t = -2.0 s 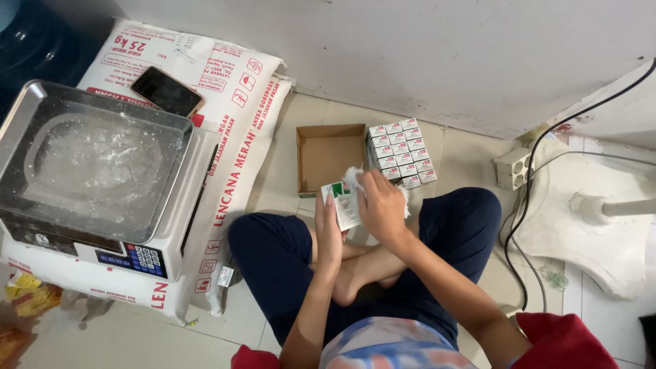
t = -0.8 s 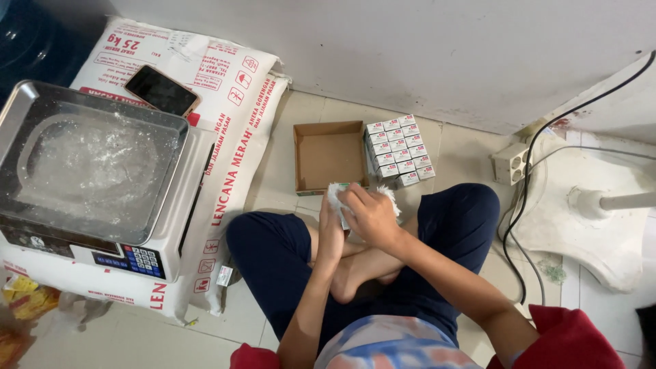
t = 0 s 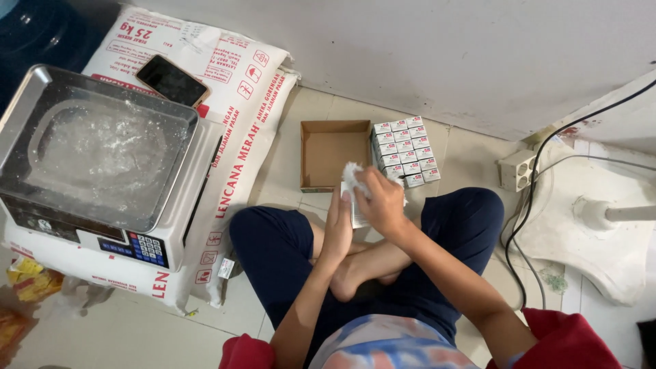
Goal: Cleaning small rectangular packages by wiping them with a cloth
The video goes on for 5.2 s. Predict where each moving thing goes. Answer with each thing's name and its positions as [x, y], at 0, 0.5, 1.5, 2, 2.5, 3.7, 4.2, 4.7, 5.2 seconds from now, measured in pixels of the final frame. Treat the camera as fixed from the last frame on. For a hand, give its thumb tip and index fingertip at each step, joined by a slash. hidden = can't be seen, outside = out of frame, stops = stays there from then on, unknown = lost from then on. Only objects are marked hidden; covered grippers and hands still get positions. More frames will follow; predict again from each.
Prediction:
small green and white carton: [354, 205] [347, 205] [349, 206] [340, 201] [344, 200] [350, 204] [354, 207] [350, 215] [349, 213]
fluffy white cloth: [364, 181] [365, 193] [360, 198] [363, 208] [358, 212] [364, 203] [375, 185] [373, 198] [363, 221]
left hand: [347, 188]/[341, 168] [343, 192]/[333, 177] [335, 193]/[338, 173] [301, 181]/[311, 174] [325, 181]/[323, 182] [337, 198]/[343, 178] [342, 198]/[351, 190] [345, 197]/[350, 192] [335, 191]/[354, 182]
right hand: [356, 186]/[356, 180] [355, 198]/[358, 191] [352, 197]/[356, 191] [350, 202]/[353, 198] [350, 215]/[349, 215] [351, 204]/[354, 197] [374, 188]/[375, 182] [375, 196]/[374, 192] [351, 229]/[344, 222]

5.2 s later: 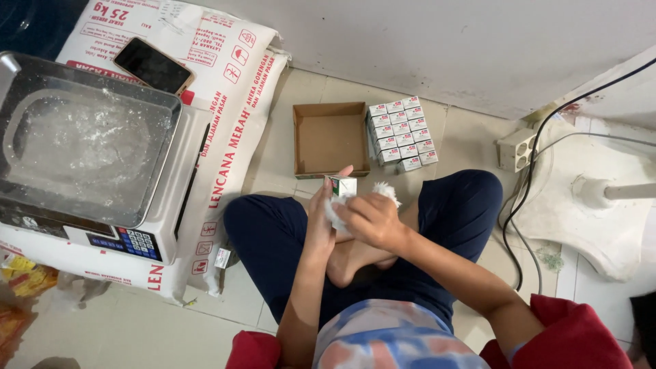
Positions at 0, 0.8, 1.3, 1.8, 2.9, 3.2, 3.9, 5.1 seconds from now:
small green and white carton: [341, 199] [337, 201] [317, 195] [321, 189] [329, 189] [332, 195] [339, 203] [338, 207]
fluffy white cloth: [356, 206] [352, 216] [353, 215] [352, 195] [353, 198] [359, 193] [357, 207] [358, 197]
left hand: [327, 176]/[346, 166] [322, 178]/[343, 174] [298, 174]/[326, 189] [303, 171]/[318, 164] [308, 173]/[320, 164] [312, 177]/[314, 167] [346, 216]/[339, 169] [339, 217]/[336, 177]
right hand: [344, 215]/[336, 208] [334, 225]/[342, 227] [357, 232]/[359, 225] [335, 193]/[340, 196] [327, 206]/[335, 199] [342, 205]/[340, 190] [351, 202]/[360, 199] [353, 185]/[359, 188]

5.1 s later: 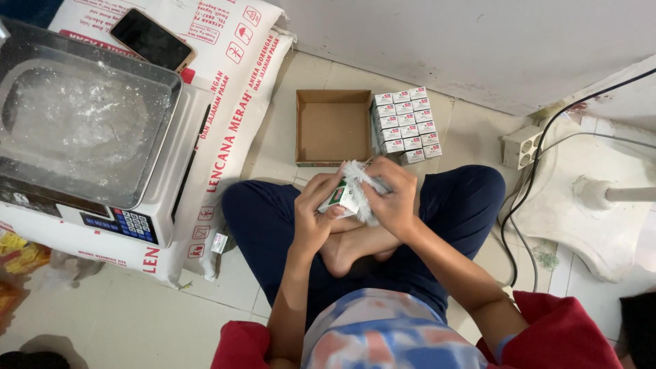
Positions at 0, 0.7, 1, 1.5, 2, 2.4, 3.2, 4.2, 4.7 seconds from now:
small green and white carton: [341, 198] [336, 196] [337, 202] [348, 200] [338, 200] [349, 201] [325, 191] [340, 207] [334, 195]
fluffy white cloth: [362, 188] [353, 198] [354, 198] [365, 183] [352, 195] [367, 185] [377, 177] [356, 185] [353, 209]
left hand: [342, 208]/[340, 166] [345, 202]/[350, 168] [346, 202]/[356, 169] [335, 204]/[351, 174] [343, 198]/[351, 176] [353, 206]/[352, 182] [304, 172]/[333, 171] [330, 185]/[349, 188] [319, 175]/[328, 164]
right hand: [357, 175]/[363, 179] [346, 189]/[352, 191] [349, 195]/[357, 193] [363, 170]/[368, 172] [351, 187]/[353, 189] [362, 176]/[366, 179] [381, 160]/[384, 161] [345, 186]/[347, 178] [340, 217]/[340, 209]

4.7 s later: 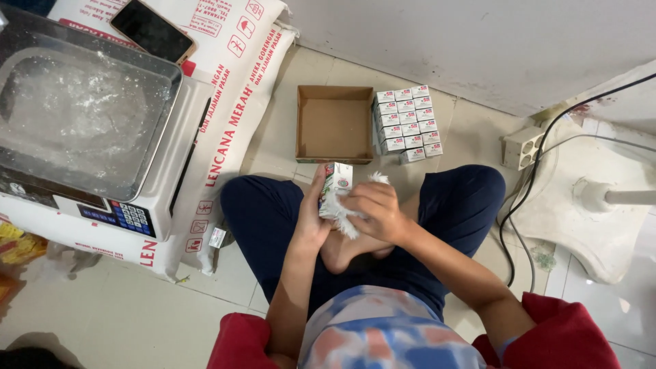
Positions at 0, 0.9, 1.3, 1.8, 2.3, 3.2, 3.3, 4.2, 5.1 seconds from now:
fluffy white cloth: [355, 205] [370, 182] [371, 184] [358, 198] [372, 176] [360, 196] [362, 192] [353, 194] [379, 188]
left hand: [321, 170]/[330, 160] [334, 173]/[328, 178] [338, 176]/[331, 170] [333, 175]/[329, 170] [340, 180]/[328, 173] [338, 175]/[330, 169] [338, 177]/[333, 171] [321, 175]/[317, 174] [329, 174]/[321, 171]
right hand: [341, 213]/[342, 205] [367, 183]/[367, 180] [367, 179]/[368, 178] [345, 199]/[349, 199] [369, 173]/[373, 171] [349, 206]/[354, 194] [354, 199]/[362, 189] [351, 210]/[359, 205] [392, 193]/[390, 170]

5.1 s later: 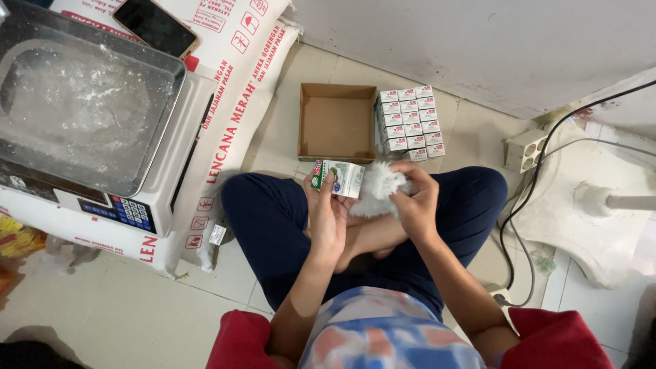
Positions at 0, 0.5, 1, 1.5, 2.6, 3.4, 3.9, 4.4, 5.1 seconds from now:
small green and white carton: [337, 178] [341, 180] [342, 186] [336, 184] [326, 178] [342, 180] [321, 174] [325, 172] [328, 171]
fluffy white cloth: [379, 188] [364, 188] [381, 177] [362, 173] [361, 170] [369, 159] [368, 172] [365, 179] [372, 170]
left hand: [329, 173]/[321, 169] [338, 177]/[325, 168] [341, 183]/[317, 171] [345, 186]/[310, 172] [326, 173]/[304, 166] [345, 179]/[315, 165] [321, 172]/[290, 161] [320, 169]/[301, 164] [321, 167]/[308, 160]
right hand: [392, 193]/[391, 170] [350, 204]/[353, 183] [380, 177]/[378, 182] [367, 186]/[372, 183] [360, 191]/[355, 197] [386, 179]/[380, 181] [382, 173]/[384, 164] [369, 182]/[375, 173] [390, 171]/[390, 160]

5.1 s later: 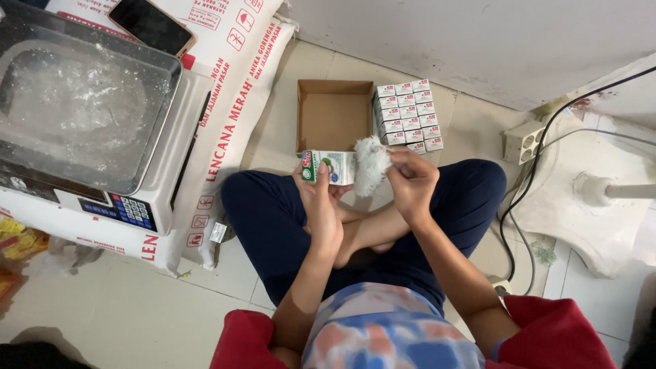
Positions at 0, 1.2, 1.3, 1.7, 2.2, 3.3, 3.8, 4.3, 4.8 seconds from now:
fluffy white cloth: [371, 165] [358, 188] [354, 189] [362, 180] [359, 188] [371, 157] [356, 176] [363, 156] [352, 175]
left hand: [321, 163]/[307, 157] [331, 168]/[311, 156] [330, 168]/[311, 158] [336, 172]/[313, 157] [333, 166]/[313, 155] [334, 156]/[317, 147] [326, 155]/[309, 148] [331, 168]/[315, 161] [322, 157]/[306, 153]
right hand: [389, 166]/[389, 155] [355, 200]/[349, 211] [352, 198]/[348, 210] [365, 188]/[359, 196] [361, 200]/[354, 208] [377, 159]/[365, 167] [356, 181]/[349, 187] [369, 164]/[362, 165] [351, 182]/[345, 187]

